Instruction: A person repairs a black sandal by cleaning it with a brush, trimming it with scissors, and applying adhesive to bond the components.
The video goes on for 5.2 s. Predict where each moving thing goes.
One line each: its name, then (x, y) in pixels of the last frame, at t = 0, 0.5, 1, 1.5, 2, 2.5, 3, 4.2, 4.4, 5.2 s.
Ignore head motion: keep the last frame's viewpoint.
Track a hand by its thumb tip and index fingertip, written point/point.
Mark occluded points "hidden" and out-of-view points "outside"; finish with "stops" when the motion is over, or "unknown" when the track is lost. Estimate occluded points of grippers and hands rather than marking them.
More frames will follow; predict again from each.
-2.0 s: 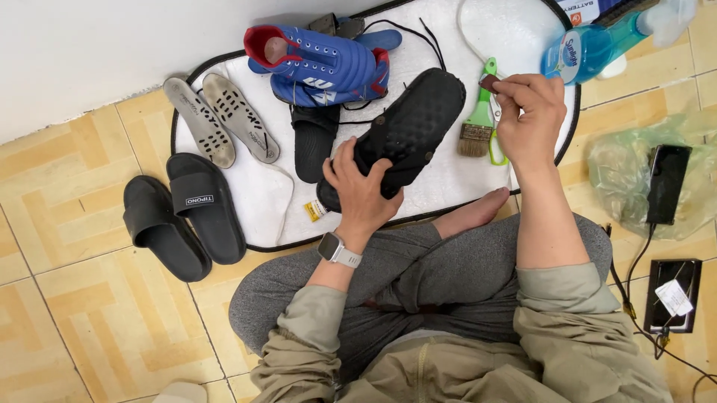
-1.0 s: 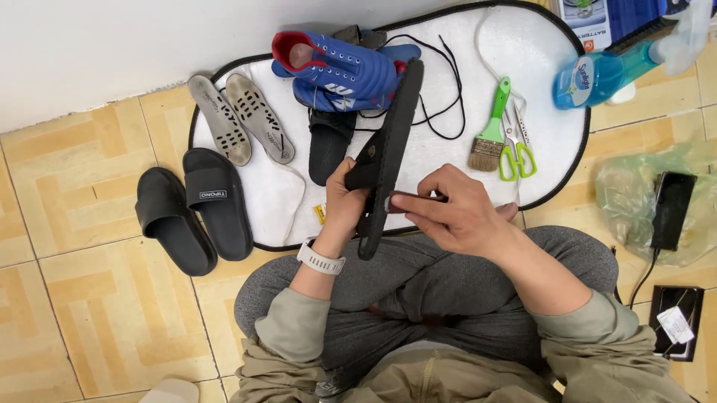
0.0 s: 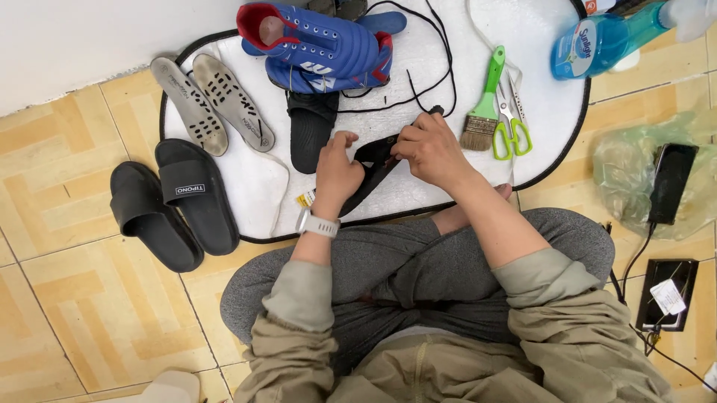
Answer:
black strapped sandal: (381, 160) (395, 148) (429, 99) (433, 109) (433, 113) (434, 116) (429, 116) (431, 125) (436, 123) (428, 119)
reddish-brown sandpaper piece: (424, 137) (445, 115) (474, 145) (473, 131) (536, 87) (463, 139) (483, 117) (541, 70) (457, 153) (502, 116)
left hand: (355, 162)/(356, 139) (375, 181)/(373, 169) (373, 164)/(384, 156) (366, 171)/(384, 161) (373, 175)/(387, 167) (381, 175)/(391, 165) (374, 174)/(387, 164) (386, 177)/(390, 170) (387, 175)/(398, 166) (371, 174)/(393, 163)
right hand: (393, 145)/(397, 155) (439, 111)/(444, 110) (450, 156)/(444, 164) (460, 142)/(438, 154) (540, 88)/(501, 101) (457, 172)/(440, 160) (504, 127)/(457, 129) (567, 45)/(542, 67) (439, 163)/(430, 178) (513, 120)/(474, 121)

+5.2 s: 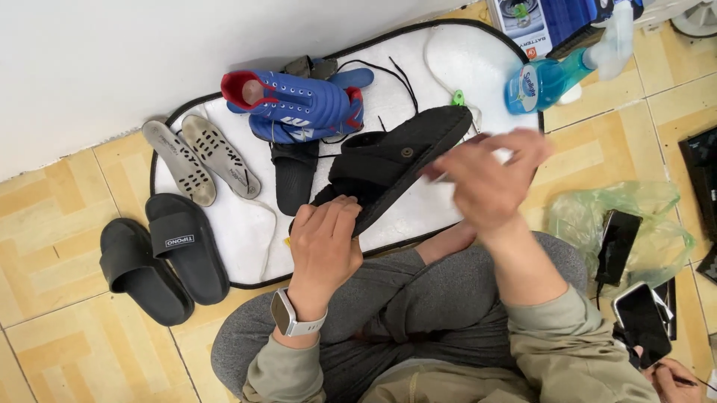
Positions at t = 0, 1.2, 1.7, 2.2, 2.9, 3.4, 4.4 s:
black strapped sandal: (392, 162) (383, 160) (380, 159) (380, 160) (377, 163) (382, 170) (391, 165)
reddish-brown sandpaper piece: (453, 157) (471, 113) (453, 132) (444, 118) (428, 143) (463, 124) (458, 141)
left hand: (347, 214)/(366, 203) (346, 207)/(350, 198) (341, 207)/(353, 195) (342, 211)/(355, 195) (342, 218)/(357, 198) (341, 220)/(356, 204) (366, 208)/(364, 188)
right hand: (461, 160)/(431, 162) (485, 97)/(469, 110) (465, 123)/(448, 129) (460, 104)/(446, 112) (444, 130)/(427, 139) (477, 108)/(466, 119) (485, 109)/(459, 134)

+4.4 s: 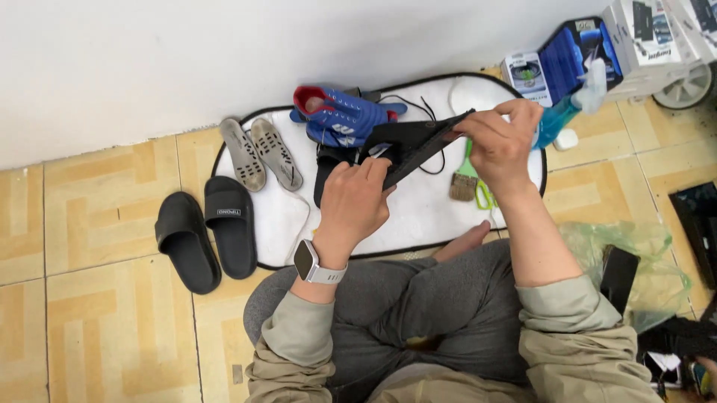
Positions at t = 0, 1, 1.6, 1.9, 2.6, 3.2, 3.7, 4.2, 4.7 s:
black strapped sandal: (409, 147) (407, 154) (403, 157) (403, 161) (408, 162) (403, 163) (402, 164) (408, 165) (397, 174)
reddish-brown sandpaper piece: (455, 133) (425, 160) (448, 145) (438, 153) (460, 154) (423, 168) (454, 146) (454, 150) (426, 194)
left hand: (388, 181)/(389, 162) (377, 195)/(384, 177) (374, 197)/(384, 179) (372, 201)/(383, 183) (372, 213)/(378, 188) (370, 201)/(386, 185) (365, 215)/(378, 190) (368, 205)/(384, 191) (375, 205)/(376, 192)
right hand: (472, 109)/(456, 129) (422, 161)/(411, 175) (452, 130)/(450, 143) (447, 144)/(438, 153) (474, 144)/(461, 149) (421, 170)/(408, 188) (470, 134)/(457, 138) (474, 130)/(453, 148) (428, 179)/(426, 189)

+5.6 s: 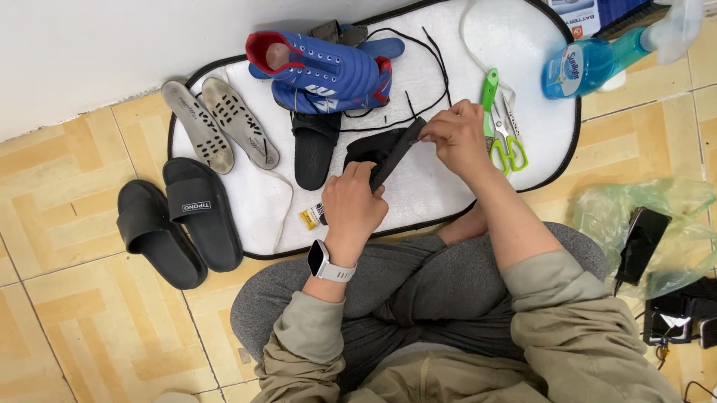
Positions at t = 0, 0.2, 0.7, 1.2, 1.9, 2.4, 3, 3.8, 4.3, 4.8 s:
reddish-brown sandpaper piece: (426, 138) (391, 164) (437, 142) (409, 174) (439, 139) (403, 168) (423, 143) (414, 157) (437, 139) (415, 145)
left hand: (380, 189)/(373, 167) (380, 188)/(373, 166) (381, 185)/(374, 163) (391, 202)/(377, 148) (390, 174)/(386, 166) (386, 171)/(386, 162) (386, 170)/(384, 163) (384, 168)/(382, 161) (382, 166)/(380, 160) (377, 162)/(376, 156)
right hand: (423, 126)/(421, 137) (387, 152)/(387, 164) (438, 134)/(440, 140) (406, 168)/(414, 169) (442, 120)/(438, 138) (419, 141)/(406, 162) (441, 122)/(429, 138) (435, 134)/(417, 150) (444, 121)/(435, 136) (422, 126)/(413, 141)

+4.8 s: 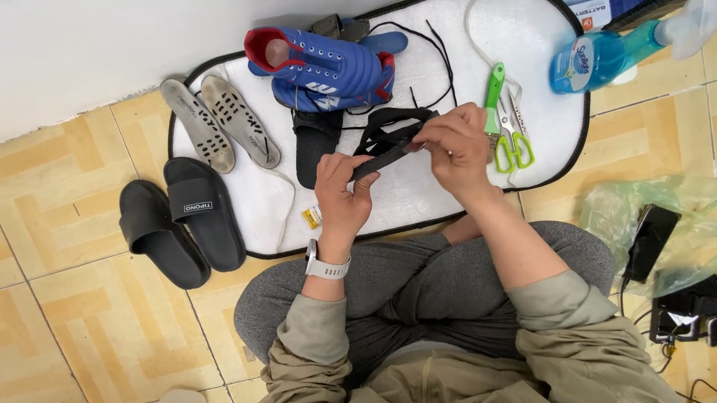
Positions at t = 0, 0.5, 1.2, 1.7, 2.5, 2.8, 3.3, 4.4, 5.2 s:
black strapped sandal: (388, 140) (381, 139) (365, 136) (371, 136) (393, 141) (396, 141) (402, 147) (406, 149) (397, 167)
reddish-brown sandpaper piece: (414, 146) (437, 127) (419, 123) (433, 124) (407, 155) (400, 170) (427, 151) (443, 151) (428, 176)
left hand: (376, 164)/(374, 158) (352, 159)/(350, 153) (328, 155)/(326, 150) (335, 156)/(333, 150) (379, 164)/(381, 155) (388, 168)/(388, 162) (395, 172)/(398, 168) (403, 182)/(373, 147) (432, 217)/(399, 157)
right hand: (422, 125)/(412, 141) (429, 120)/(431, 124) (414, 114)/(414, 119) (431, 109)/(429, 120) (424, 130)/(415, 148) (425, 147)/(403, 167) (450, 127)/(432, 146) (470, 135)/(444, 148) (446, 151)/(430, 170)

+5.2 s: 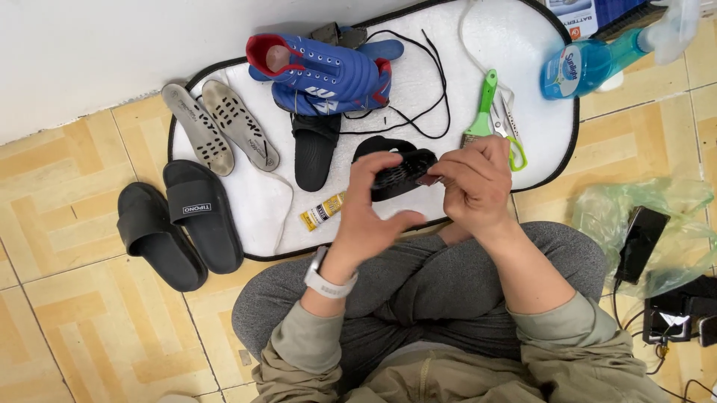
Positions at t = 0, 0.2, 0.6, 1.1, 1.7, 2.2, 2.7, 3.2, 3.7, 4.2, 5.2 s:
black strapped sandal: (398, 169) (397, 173) (406, 187) (396, 175) (394, 165) (378, 166) (373, 168) (364, 156) (356, 153) (357, 155) (361, 158)
reddish-brown sandpaper piece: (428, 178) (424, 182) (427, 152) (430, 149) (444, 142) (398, 171) (411, 145) (385, 159) (389, 140) (387, 136) (392, 147)
left hand: (432, 219)/(400, 159) (385, 158)/(399, 143) (382, 184)/(408, 151) (375, 171)/(372, 148) (366, 166)/(370, 163) (353, 168)/(354, 167) (339, 169)/(334, 168) (338, 160)/(332, 161) (325, 162)/(318, 158) (330, 158)/(324, 158) (332, 158)/(326, 158)
right hand: (446, 154)/(430, 172) (439, 152)/(427, 175) (439, 135)/(433, 147) (439, 147)/(437, 143) (466, 118)/(452, 138) (408, 147)/(400, 166) (414, 132)/(413, 141) (390, 141)/(387, 154) (396, 125)/(393, 138) (397, 119)/(390, 133) (396, 132)/(393, 141)

